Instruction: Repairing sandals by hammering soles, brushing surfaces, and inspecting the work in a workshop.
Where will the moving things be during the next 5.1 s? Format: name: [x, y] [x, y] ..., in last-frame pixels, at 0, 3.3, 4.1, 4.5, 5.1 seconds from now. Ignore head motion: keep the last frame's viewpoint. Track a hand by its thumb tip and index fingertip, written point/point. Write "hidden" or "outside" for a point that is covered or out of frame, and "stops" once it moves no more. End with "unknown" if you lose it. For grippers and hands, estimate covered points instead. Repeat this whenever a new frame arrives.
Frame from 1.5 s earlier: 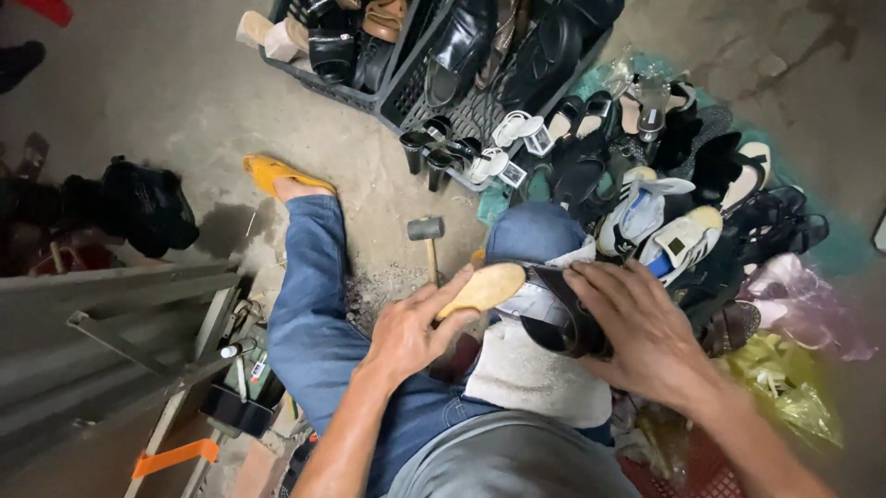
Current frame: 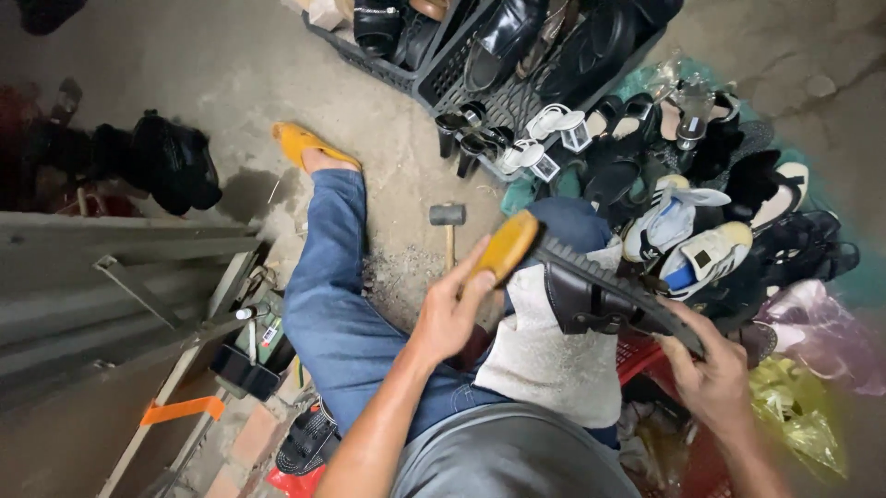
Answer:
yellow wooden shoe brush: [507, 248] [248, 397] [395, 222] [352, 213] [414, 230]
black strapped sandal with white stitching: [307, 440] [328, 363] [415, 239] [429, 219] [515, 241]
black leather sandal with treaded sole: [609, 295] [326, 473] stops
left hand: [486, 279]/[486, 241] [312, 383]/[323, 387] [410, 246]/[404, 249] [405, 233]/[396, 247] [460, 254]/[458, 274]
right hand: [663, 341]/[669, 306] [498, 228]/[495, 206] unknown

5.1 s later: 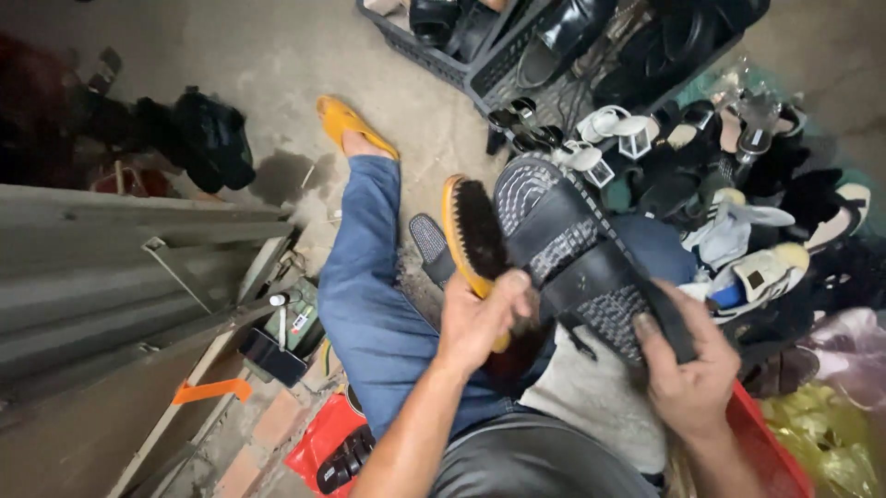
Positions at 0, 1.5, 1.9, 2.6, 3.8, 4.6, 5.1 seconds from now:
yellow wooden shoe brush: [475, 242] [442, 232] stops
rubber mallet with wooden handle: hidden [479, 214] [468, 194] [582, 310] [550, 326] [536, 293] [534, 247]
black strapped sandal with white stitching: [581, 263] hidden hidden [546, 245] [613, 283] [603, 285] [611, 290]
left hand: [519, 270]/[513, 290] [480, 241]/[464, 229] [478, 217]/[470, 216] [549, 337]/[559, 310] [530, 327]/[547, 324] [527, 321]/[527, 326] [519, 277]/[516, 296]

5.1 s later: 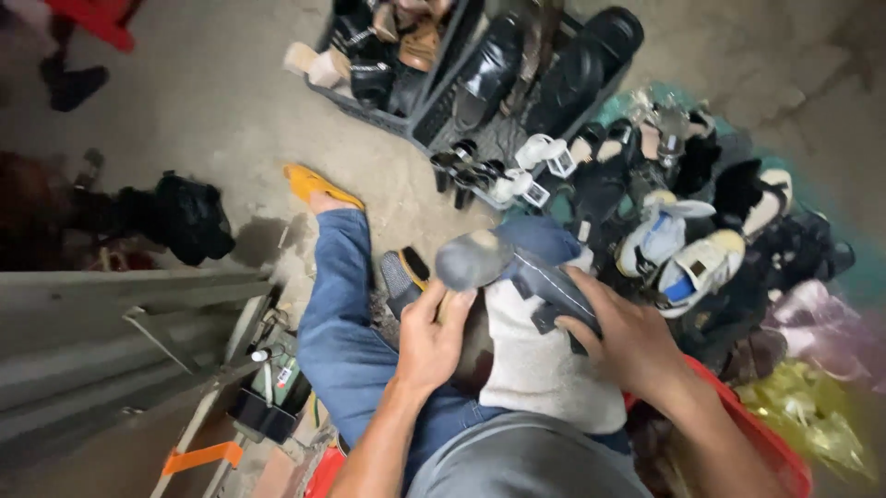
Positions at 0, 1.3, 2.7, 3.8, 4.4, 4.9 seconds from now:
rubber mallet with wooden handle: [471, 263] [473, 258] [484, 279] [427, 295] [490, 279] [529, 281]
black strapped sandal with white stitching: [551, 292] [559, 289] [566, 291] [589, 296] [561, 292] [555, 288]
left hand: [462, 291]/[464, 309] [453, 270]/[455, 288] [468, 296]/[489, 310] [447, 332]/[453, 391] [482, 302]/[478, 333] [519, 314]/[504, 332]
right hand: [562, 318]/[565, 269] [571, 305]/[568, 267] [582, 317]/[578, 271] [589, 307]/[593, 276] [546, 299]/[561, 265] [588, 309]/[573, 267]

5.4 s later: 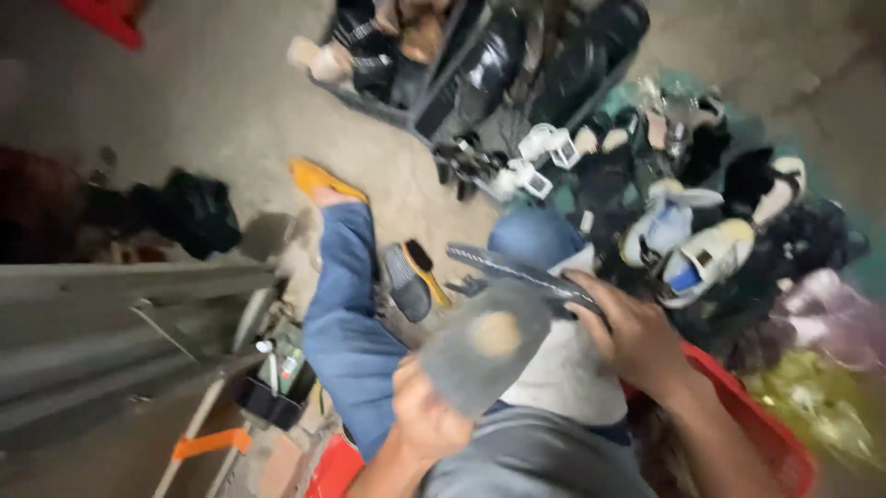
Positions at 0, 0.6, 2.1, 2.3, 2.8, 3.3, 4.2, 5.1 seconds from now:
rubber mallet with wooden handle: [485, 346] [497, 299] [495, 251] [492, 258] [496, 273] [437, 174] [492, 265] [469, 250]
black strapped sandal with white stitching: [533, 281] [555, 285] [583, 285] [575, 288] [645, 243] [621, 257] [579, 281] [549, 269]
white towel: [570, 373] [570, 373] [570, 373] [570, 373] [570, 373] [509, 285] [532, 319] [532, 319]
left hand: [480, 362]/[463, 383] [478, 328]/[462, 352] [482, 282]/[475, 268] [484, 285]/[473, 272] [521, 308]/[506, 297] [449, 205]/[435, 206] [464, 306]/[467, 312] [458, 280]/[460, 293]
right hand: [579, 317]/[574, 281] [595, 313]/[585, 277] [638, 299]/[629, 277] [637, 297]/[636, 274] [686, 295]/[674, 277] unknown

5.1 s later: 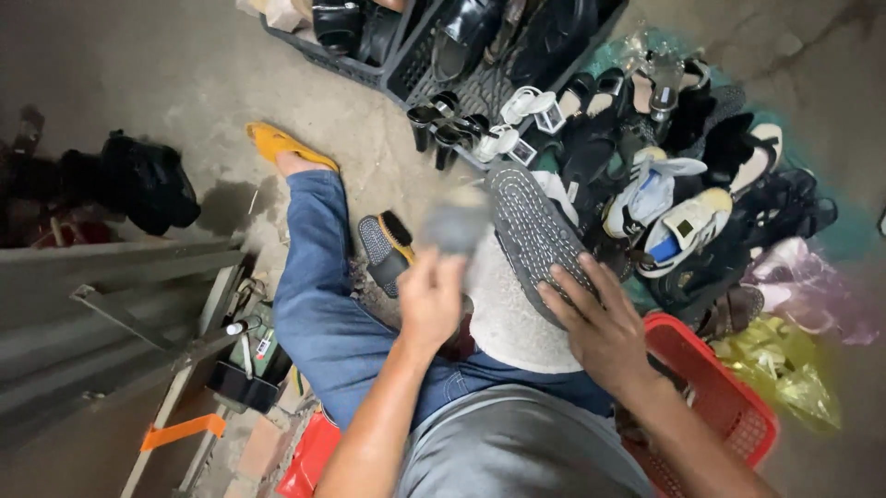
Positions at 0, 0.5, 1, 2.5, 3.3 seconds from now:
rubber mallet with wooden handle: [454, 225] [480, 268] [497, 293] [470, 268] [520, 234]
left hand: [443, 259]/[445, 273] [467, 297]/[470, 277] [473, 320]/[476, 329] [458, 301]/[464, 315] [496, 265]/[498, 239]
right hand: [568, 303]/[536, 288] [549, 331]/[534, 291] [513, 216]/[527, 182] [580, 290]/[597, 262] [591, 196]/[585, 210]

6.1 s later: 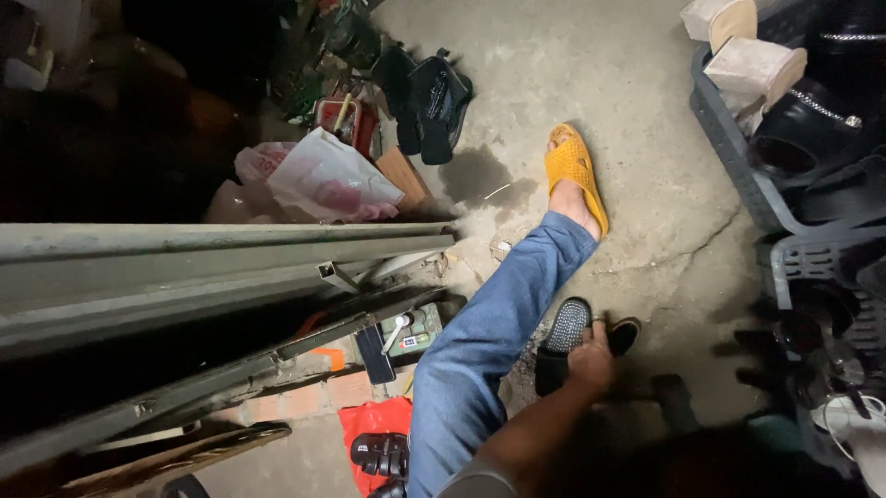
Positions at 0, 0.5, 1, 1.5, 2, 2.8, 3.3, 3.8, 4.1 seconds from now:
yellow wooden shoe brush: [622, 336] [617, 335] [582, 398] outside outside outside outside outside outside
left hand: [604, 337]/[601, 320] [611, 339]/[605, 336] [603, 431]/[587, 405] outside outside outside outside outside outside

